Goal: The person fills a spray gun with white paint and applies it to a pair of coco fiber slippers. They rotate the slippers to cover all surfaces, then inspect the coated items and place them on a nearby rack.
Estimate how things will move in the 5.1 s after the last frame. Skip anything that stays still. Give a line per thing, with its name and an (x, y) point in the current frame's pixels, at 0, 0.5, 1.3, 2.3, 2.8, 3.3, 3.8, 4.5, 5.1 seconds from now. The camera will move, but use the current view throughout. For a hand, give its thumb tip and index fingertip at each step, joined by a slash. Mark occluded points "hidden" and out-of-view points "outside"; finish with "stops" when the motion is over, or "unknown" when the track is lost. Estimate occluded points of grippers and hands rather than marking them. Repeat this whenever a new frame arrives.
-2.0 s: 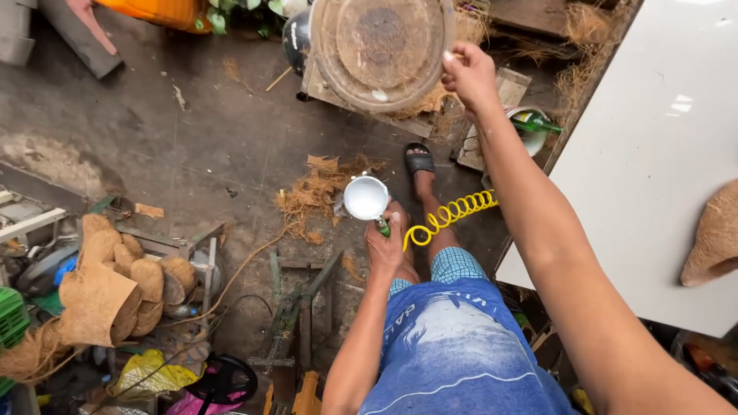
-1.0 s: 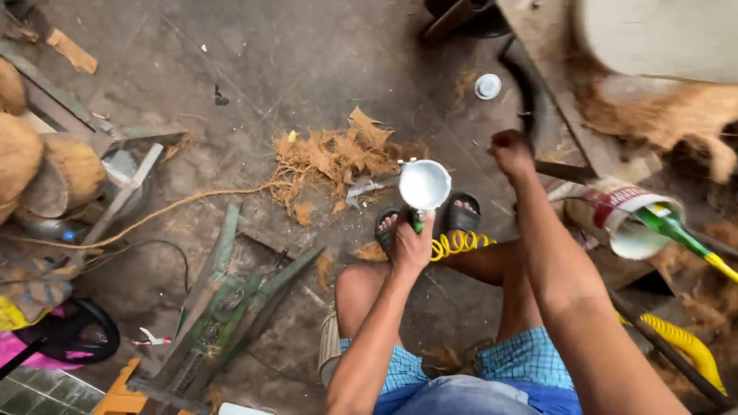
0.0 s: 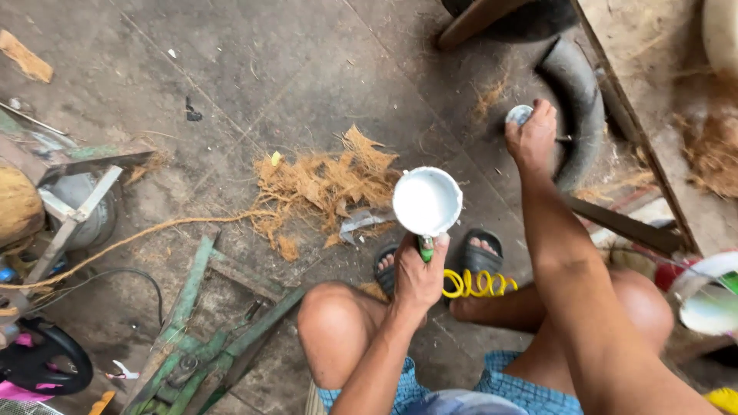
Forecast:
green spray gun with metal cup: (427, 222) (428, 281) hidden hidden hidden hidden hidden hidden hidden
round metal spray cup lid: (520, 116) (548, 226) hidden hidden hidden hidden hidden hidden hidden
left hand: (438, 229)/(432, 225) (455, 300)/(436, 292) unknown
right hand: (514, 123)/(534, 102) (551, 221)/(531, 199) unknown

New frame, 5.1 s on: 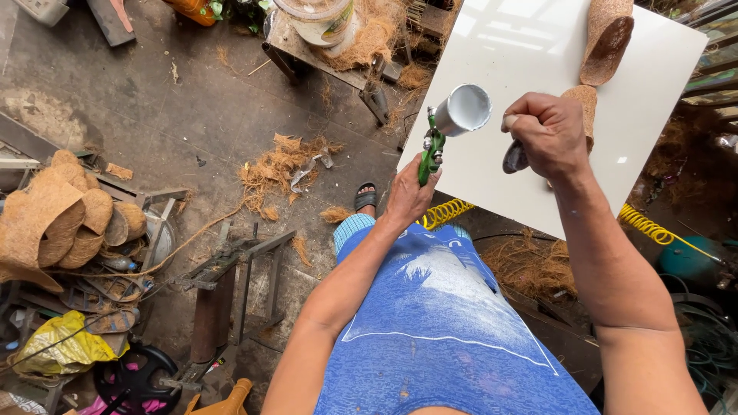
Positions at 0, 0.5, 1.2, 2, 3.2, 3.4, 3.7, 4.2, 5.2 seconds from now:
green spray gun with metal cup: (439, 135) (439, 132) (441, 135) (476, 142) outside outside outside outside outside
round metal spray cup lid: (517, 156) (530, 94) (468, 89) (517, 120) outside outside outside outside outside
brown coco fiber slipper: (582, 113) (582, 113) (582, 113) (582, 113) (571, 136) (565, 135) (607, 122) (717, 78) (730, 56)
left hand: (439, 170)/(433, 156) (440, 169)/(435, 163) (444, 169)/(438, 159) (467, 184)/(462, 174) (554, 185)/(539, 158) (544, 171)/(533, 149) (572, 158)/(571, 139) (703, 95)/(697, 93) (716, 92)/(699, 66)
right hand: (512, 120)/(502, 125) (580, 48)/(570, 54) (441, 147)/(454, 97) (543, 147)/(560, 124) outside/(734, 235) (737, 228)/(726, 228) outside/(733, 204) outside outside

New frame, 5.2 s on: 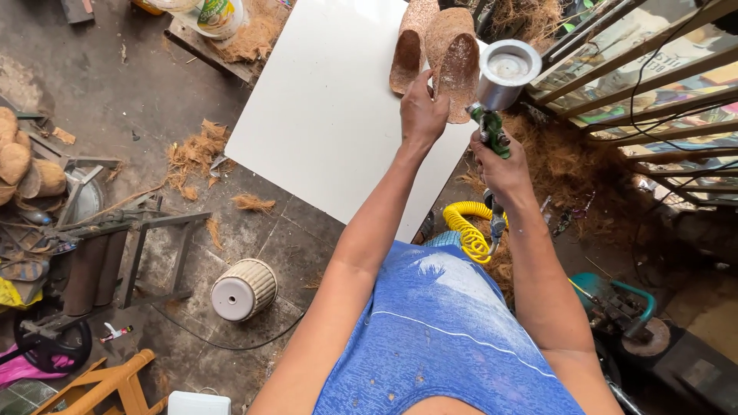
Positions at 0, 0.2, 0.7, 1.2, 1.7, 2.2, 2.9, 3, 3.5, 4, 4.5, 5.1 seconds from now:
green spray gun with metal cup: (492, 113) (504, 110) (521, 101) (508, 111) (484, 138) (467, 140) (477, 136) (467, 133) (461, 128) (430, 130) (425, 132) (419, 134)
round metal spray cup lid: (510, 63) (528, 57) (551, 52) (537, 71) (506, 99) (475, 101) (500, 94) (487, 94) (485, 86) (448, 91) (447, 92) (441, 91)
brown coco fiber slipper: (452, 63) (450, 61) (460, 62) (432, 108) (400, 86) (389, 79) (382, 83) (386, 85) (386, 73) (381, 74) (381, 82) (370, 79)
left hand: (439, 96)/(431, 71) (437, 96)/(427, 67) (447, 106)/(432, 78) (388, 73)/(398, 62) (366, 77)/(354, 63) (359, 74)/(345, 59) (357, 83)/(340, 76) (359, 85)/(342, 81) (351, 73)/(335, 73) (335, 70)/(334, 74) (343, 77)/(339, 65) (348, 100)/(334, 71)
right hand: (471, 139)/(474, 144) (481, 130)/(488, 140) (480, 111)/(502, 113) (480, 139)/(489, 120) (464, 159)/(471, 160) (454, 166)/(467, 172) (454, 153)/(463, 160) (446, 153)/(454, 159) (438, 141)/(445, 143) (410, 143)/(418, 153) (406, 147)/(414, 157) (400, 148)/(408, 161)

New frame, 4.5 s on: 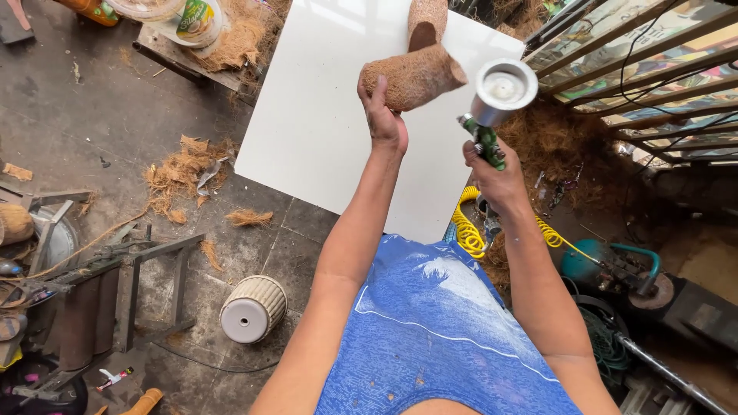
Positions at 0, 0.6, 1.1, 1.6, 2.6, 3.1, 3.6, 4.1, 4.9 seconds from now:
green spray gun with metal cup: (483, 127) (477, 129) (471, 103) (496, 91) (518, 76) (508, 92) (533, 69) (535, 75) (522, 108)
round metal spray cup lid: (506, 84) (501, 83) (495, 50) (519, 34) (534, 12) (523, 36) (567, 16) (571, 27) (555, 60)
brown coco fiber slipper: (412, 78) (403, 78) (396, 51) (415, 44) (440, 44) (436, 36) (473, 68) (479, 80) (452, 18)
left hand: (382, 78)/(368, 65) (390, 102)/(371, 72) (374, 90)/(367, 57) (374, 89)/(397, 60) (407, 82)/(429, 76) (406, 80)/(398, 47) (450, 105)/(413, 81) (439, 112)/(435, 96) (440, 66)/(421, 51)
right hand: (465, 145)/(469, 153) (459, 146)/(465, 158) (453, 123)/(464, 135) (478, 111)/(486, 126) (502, 103)/(505, 117) (491, 113)/(499, 124) (497, 81)/(512, 81) (506, 85)/(515, 85) (503, 117)/(505, 140)

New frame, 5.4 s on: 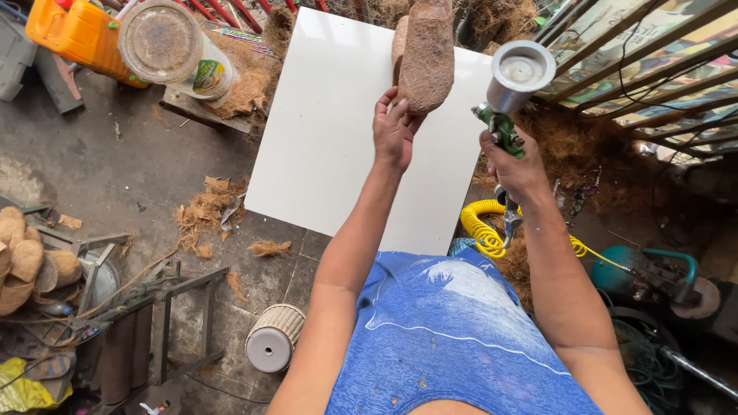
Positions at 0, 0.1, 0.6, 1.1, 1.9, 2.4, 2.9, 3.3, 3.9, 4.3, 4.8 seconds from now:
green spray gun with metal cup: (499, 119) (503, 113) (526, 89) (509, 101) (524, 98) (544, 98) (501, 116) (509, 111) (474, 126) (477, 121) (473, 129)
round metal spray cup lid: (524, 66) (526, 61) (559, 30) (533, 45) (575, 37) (600, 44) (520, 65) (534, 55) (486, 80) (491, 71) (478, 84)
brown coco fiber slipper: (427, 55) (428, 59) (441, 80) (432, 72) (449, 113) (413, 95) (407, 90) (407, 89) (401, 96) (405, 96) (403, 91)
left hand: (404, 99)/(395, 88) (400, 102)/(394, 91) (394, 121)/(396, 107) (405, 124)/(397, 100) (415, 118)/(403, 80) (393, 111)/(395, 104) (397, 101)/(399, 94) (403, 109)/(407, 106) (381, 104)/(379, 101) stops
right hand: (480, 129)/(489, 147) (483, 125)/(493, 143) (509, 100)/(515, 120) (485, 111)/(495, 122) (481, 128)/(492, 117) (517, 106)/(514, 118) (482, 127)/(489, 143) (493, 123)/(497, 141) (453, 138)/(466, 147) (458, 133)/(470, 147) (456, 145)/(470, 154)

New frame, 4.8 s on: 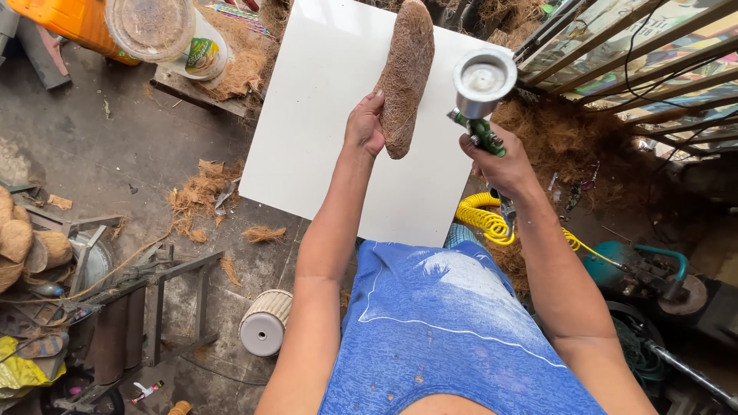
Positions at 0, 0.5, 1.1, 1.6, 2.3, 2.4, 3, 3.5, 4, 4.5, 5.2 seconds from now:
green spray gun with metal cup: (476, 122) (470, 130) (495, 101) (486, 102) (476, 112) (475, 112) (473, 116) (493, 107) (489, 114) (517, 116) (545, 96)
round metal spray cup lid: (484, 75) (480, 84) (516, 42) (499, 44) (503, 66) (503, 67) (481, 59) (523, 57) (527, 71) (554, 81) (564, 41)
brown coco fiber slipper: (405, 78) (397, 77) (409, 95) (391, 102) (411, 85) (414, 89) (375, 102) (365, 85) (394, 96) (420, 141) (438, 122)
left hand: (382, 92)/(383, 91) (379, 90)/(380, 91) (385, 103)/(384, 102) (370, 104)/(370, 98) (390, 108)/(396, 103) (389, 105)/(395, 96) (341, 106)/(347, 93) (360, 115)/(364, 115) (387, 122)/(383, 106) (371, 156)/(366, 128) (410, 168)/(407, 158)
right hand: (459, 139)/(472, 148) (452, 149)/(464, 159) (472, 117)/(486, 133) (466, 118)/(480, 134) (451, 130)/(460, 133) (456, 132)/(463, 137) (460, 140)/(472, 147) (460, 127)/(473, 121) (450, 145)/(462, 127) (486, 151)/(494, 126) (529, 117)/(536, 131)

